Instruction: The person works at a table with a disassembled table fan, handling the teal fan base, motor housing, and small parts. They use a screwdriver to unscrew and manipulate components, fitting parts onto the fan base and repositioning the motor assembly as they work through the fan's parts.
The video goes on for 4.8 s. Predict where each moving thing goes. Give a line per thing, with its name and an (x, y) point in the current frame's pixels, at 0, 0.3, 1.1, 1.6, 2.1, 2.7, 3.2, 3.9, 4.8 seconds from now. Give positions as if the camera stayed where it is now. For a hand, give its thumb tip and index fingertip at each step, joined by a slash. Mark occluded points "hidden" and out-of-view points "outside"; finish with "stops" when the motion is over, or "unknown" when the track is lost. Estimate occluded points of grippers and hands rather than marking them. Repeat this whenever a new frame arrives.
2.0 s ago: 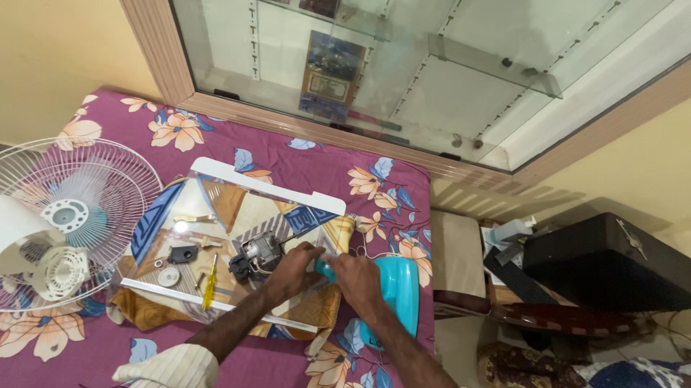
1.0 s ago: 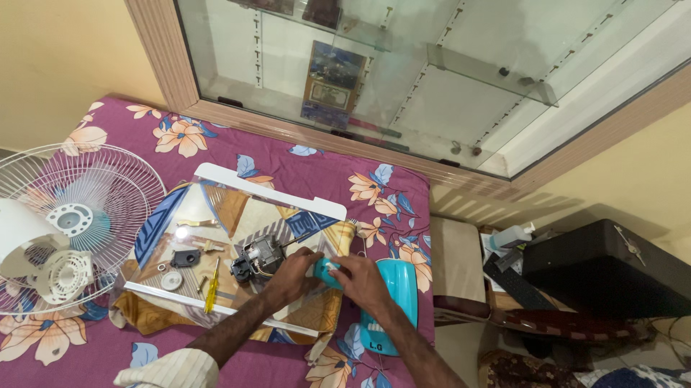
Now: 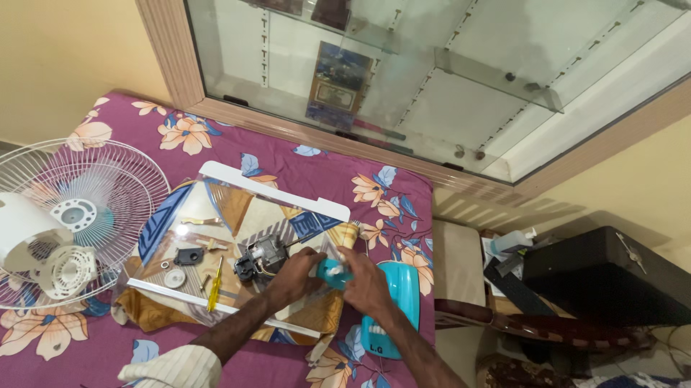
right hand: (351, 282)/(341, 246) (357, 284)/(346, 248) (331, 279)/(334, 251) (355, 286)/(328, 269) (344, 278)/(338, 260) (333, 276)/(336, 268) (328, 285)/(334, 264) (334, 279)/(336, 262) (333, 264)/(338, 285)

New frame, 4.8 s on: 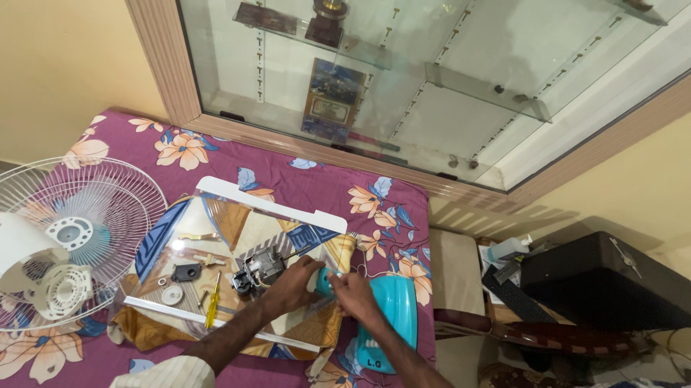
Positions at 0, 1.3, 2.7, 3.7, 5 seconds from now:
right hand: (330, 274)/(336, 295) (336, 295)/(329, 278) (332, 292)/(332, 276) (340, 294)/(329, 266) (333, 274)/(335, 293)

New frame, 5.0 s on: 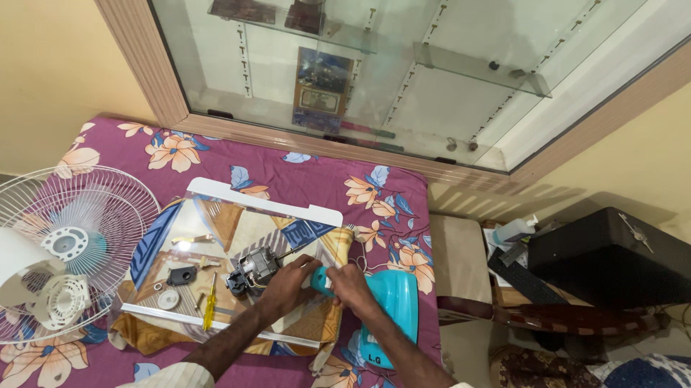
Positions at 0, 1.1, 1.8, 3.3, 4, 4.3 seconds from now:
left hand: (314, 294)/(320, 265) (318, 290)/(321, 265) (305, 296)/(309, 252) (307, 308)/(290, 300) (304, 297)/(290, 293) (301, 303)/(291, 295)
right hand: (330, 271)/(333, 289) (325, 282)/(338, 282) (328, 292)/(338, 285) (346, 307)/(335, 276) (343, 300)/(333, 269) (342, 305)/(333, 271)

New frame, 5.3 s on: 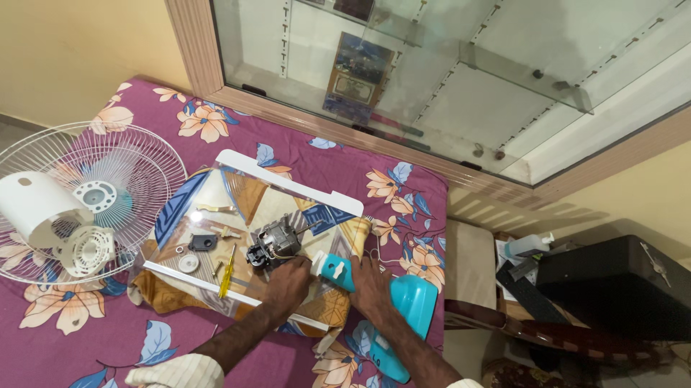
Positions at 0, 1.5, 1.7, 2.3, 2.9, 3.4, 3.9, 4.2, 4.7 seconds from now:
teal fan base: (401, 308) (405, 301) (409, 298) (406, 299) (404, 296) (401, 296) (400, 292) (401, 285) (406, 283)
left hand: (314, 279)/(307, 270) (319, 284)/(312, 274) (329, 283)/(321, 273) (324, 279)/(322, 268) (322, 281)/(322, 268) (313, 279)/(313, 267) (317, 282)/(314, 267) (320, 289)/(319, 272) (304, 296)/(303, 283)
right hand: (356, 293)/(354, 262) (362, 296)/(354, 260) (357, 297)/(360, 255) (356, 279)/(345, 274) (352, 310)/(358, 252) (358, 294)/(354, 250) (363, 285)/(354, 251) (362, 290)/(356, 248) (366, 285)/(369, 243)

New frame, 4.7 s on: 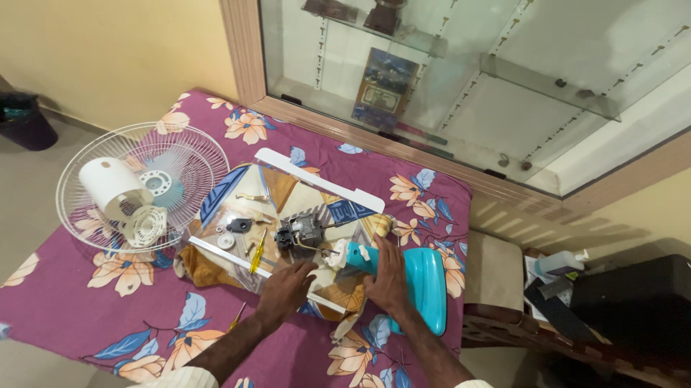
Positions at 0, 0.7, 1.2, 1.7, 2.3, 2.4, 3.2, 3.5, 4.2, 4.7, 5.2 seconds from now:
small metal bolt: (249, 248) hidden hidden hidden (268, 240) (278, 243) (310, 255) (303, 258) (304, 258) (309, 251) (289, 249)
left hand: (315, 279)/(315, 268) (243, 262)/(242, 258) (240, 263)/(241, 261) (241, 256)/(242, 249) (265, 236)/(269, 255) (276, 232)/(272, 262) (305, 249)/(308, 248) (302, 237)/(308, 239) (304, 238)/(305, 257) (307, 244)/(313, 245) (284, 236)/(285, 250)
right hand: (373, 275)/(378, 235) (295, 269)/(286, 251) (249, 264)/(245, 244) (253, 244)/(261, 233) (276, 251)/(281, 235) (287, 253)/(292, 237) (318, 260)/(324, 250) (313, 264)/(318, 256) (310, 262)/(313, 254) (315, 254)/(320, 248) (302, 267)/(306, 262)

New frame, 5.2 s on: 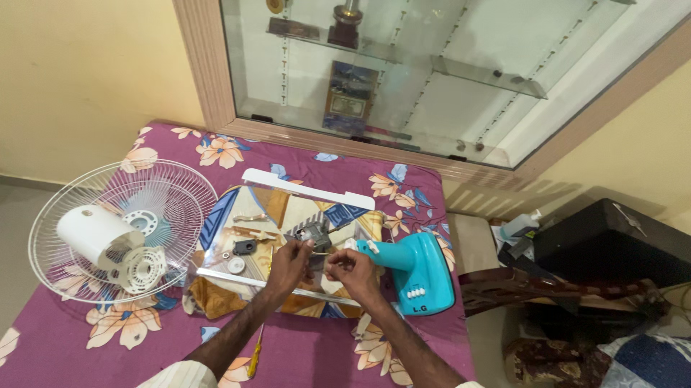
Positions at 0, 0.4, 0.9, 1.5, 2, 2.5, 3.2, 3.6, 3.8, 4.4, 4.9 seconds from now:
teal fan base: (411, 267) (411, 267) (411, 267) (420, 265) (421, 263) (424, 262) stops
small metal bolt: (315, 253) (313, 270) (343, 252) (351, 251) (351, 252) (357, 234) (355, 252) (363, 257) (364, 264) (366, 261) hidden
left hand: (309, 242)/(310, 255) (307, 263)/(309, 263) (327, 256)/(333, 256) (348, 254)/(348, 247) (343, 256)/(347, 249) (354, 237)/(351, 231) (354, 249)/(351, 248) (367, 269)/(362, 262) (371, 274)/(365, 265) (373, 259)/(364, 257) (360, 265)/(365, 240)
right hand: (329, 267)/(330, 262) (333, 276)/(334, 268) (376, 250)/(377, 245) (371, 246)/(370, 237) (372, 251)/(368, 238) (374, 244)/(374, 232) (374, 256)/(378, 240) (377, 275)/(371, 257) (379, 282)/(369, 265) (371, 261)/(364, 263) (372, 267)/(366, 268)

